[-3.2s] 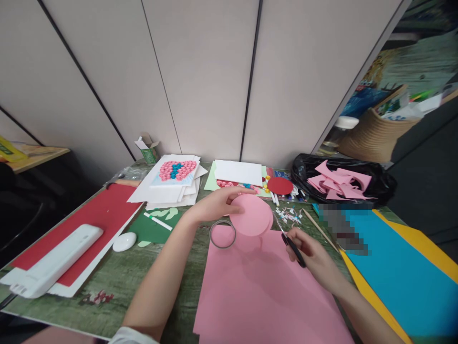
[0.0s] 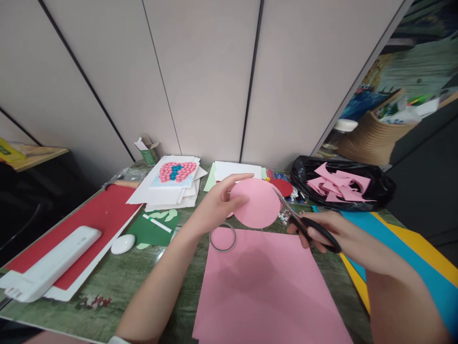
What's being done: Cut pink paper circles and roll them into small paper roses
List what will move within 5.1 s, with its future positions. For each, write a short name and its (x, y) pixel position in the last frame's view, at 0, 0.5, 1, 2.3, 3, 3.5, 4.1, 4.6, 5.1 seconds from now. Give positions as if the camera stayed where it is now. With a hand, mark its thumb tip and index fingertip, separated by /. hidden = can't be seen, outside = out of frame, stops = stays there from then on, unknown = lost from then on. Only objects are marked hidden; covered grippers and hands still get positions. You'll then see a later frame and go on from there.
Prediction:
black-handled scissors: (301, 223) (300, 224) (298, 223) (293, 216) (292, 219) stops
left hand: (247, 197)/(254, 177) (247, 202)/(258, 181) (247, 202)/(257, 181) (251, 195)/(245, 169) (252, 201)/(251, 175) (251, 199)/(250, 173) (250, 197)/(248, 170) (251, 201)/(254, 177) (251, 204)/(256, 179)
right hand: (300, 227)/(294, 238) (297, 231)/(303, 244) (298, 230)/(308, 245) (295, 224)/(299, 236) (291, 225)/(297, 236) (293, 224)/(297, 235) (294, 223)/(297, 235) (294, 226)/(297, 237) (290, 227)/(295, 236)

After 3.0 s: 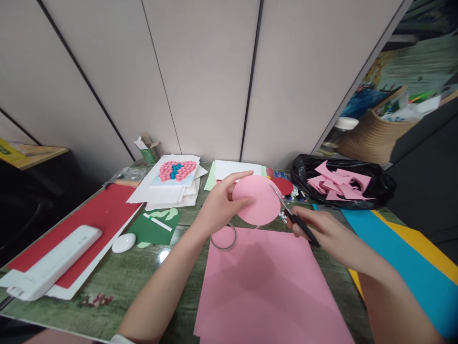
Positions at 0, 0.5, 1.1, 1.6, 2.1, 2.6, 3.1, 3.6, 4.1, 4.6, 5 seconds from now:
left hand: (252, 199)/(252, 173) (252, 198)/(251, 171) (251, 195)/(249, 169) (252, 200)/(254, 175) (251, 202)/(257, 177) (251, 200)/(252, 175) (250, 198)/(252, 175) (252, 200)/(257, 178) (251, 203)/(259, 181) (250, 201)/(256, 179) (249, 199)/(254, 177)
right hand: (292, 224)/(297, 234) (293, 223)/(298, 234) (295, 221)/(298, 234) (295, 225)/(297, 235) (291, 225)/(295, 235) (294, 225)/(302, 236) (295, 223)/(303, 238) (294, 224)/(302, 238) (294, 227)/(301, 237) (295, 225)/(306, 238) (302, 225)/(311, 239)

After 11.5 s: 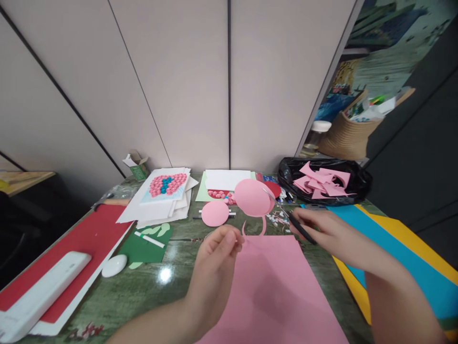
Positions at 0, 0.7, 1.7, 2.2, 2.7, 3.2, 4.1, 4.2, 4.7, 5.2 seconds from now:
pink paper circle with spiral strip: (253, 198) (242, 212) (240, 222) (240, 222) (239, 223) stops
black-handled scissors: (292, 219) (286, 228) (279, 231) (279, 231) (282, 233) (285, 232) (278, 231) stops
left hand: (231, 229)/(236, 244) (236, 222)/(218, 193) (241, 227)/(235, 198) (239, 227)/(235, 197) (236, 229)/(238, 198) (234, 225)/(231, 196) (235, 226)/(235, 199) (235, 226)/(235, 199) (233, 224)/(233, 197) (231, 224)/(234, 197)
right hand: (294, 222)/(305, 236) (292, 235)/(295, 246) (281, 235)/(289, 248) (283, 236)/(291, 250) (287, 241)/(295, 251) (289, 238)/(298, 249) (279, 238)/(282, 248) (280, 238)/(282, 248) (278, 237)/(281, 246) (282, 237)/(289, 250)

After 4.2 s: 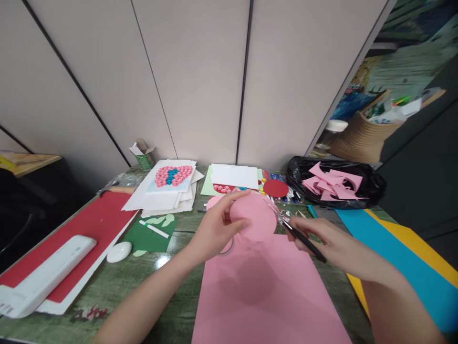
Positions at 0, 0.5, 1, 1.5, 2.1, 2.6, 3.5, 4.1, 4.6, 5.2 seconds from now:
pink paper circle with spiral strip: (253, 217) (252, 215) (251, 216) (251, 214) (255, 224) (253, 227) (251, 208) (252, 212) stops
left hand: (249, 221)/(250, 193) (247, 219)/(248, 191) (245, 219)/(249, 191) (245, 216)/(244, 189) (249, 225)/(255, 197) (244, 227)/(258, 200) (246, 219)/(243, 186) (248, 220)/(243, 188) (247, 222)/(245, 188) (244, 224)/(248, 190)
right hand: (295, 238)/(297, 248) (293, 236)/(295, 246) (297, 237)/(304, 251) (300, 236)/(308, 249) (298, 240)/(309, 251) (302, 244)/(301, 250) (296, 236)/(302, 248) (292, 235)/(294, 244) (291, 236)/(295, 244) (295, 237)/(303, 249)

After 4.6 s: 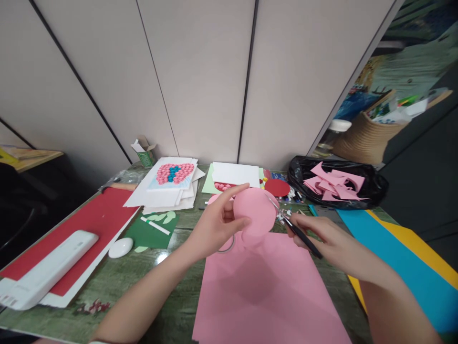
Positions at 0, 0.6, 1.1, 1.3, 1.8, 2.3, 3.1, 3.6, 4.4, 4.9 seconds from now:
left hand: (250, 220)/(248, 186) (247, 222)/(250, 188) (245, 219)/(244, 186) (244, 216)/(245, 185) (248, 221)/(251, 192) (246, 221)/(251, 191) (243, 217)/(249, 191) (243, 219)/(250, 194) (243, 222)/(252, 198) (241, 219)/(251, 199)
right hand: (293, 234)/(297, 243) (297, 235)/(305, 248) (299, 234)/(307, 248) (299, 233)/(308, 245) (298, 236)/(307, 247) (300, 236)/(312, 248) (301, 234)/(312, 248) (302, 238)/(314, 250) (300, 238)/(302, 249) unknown

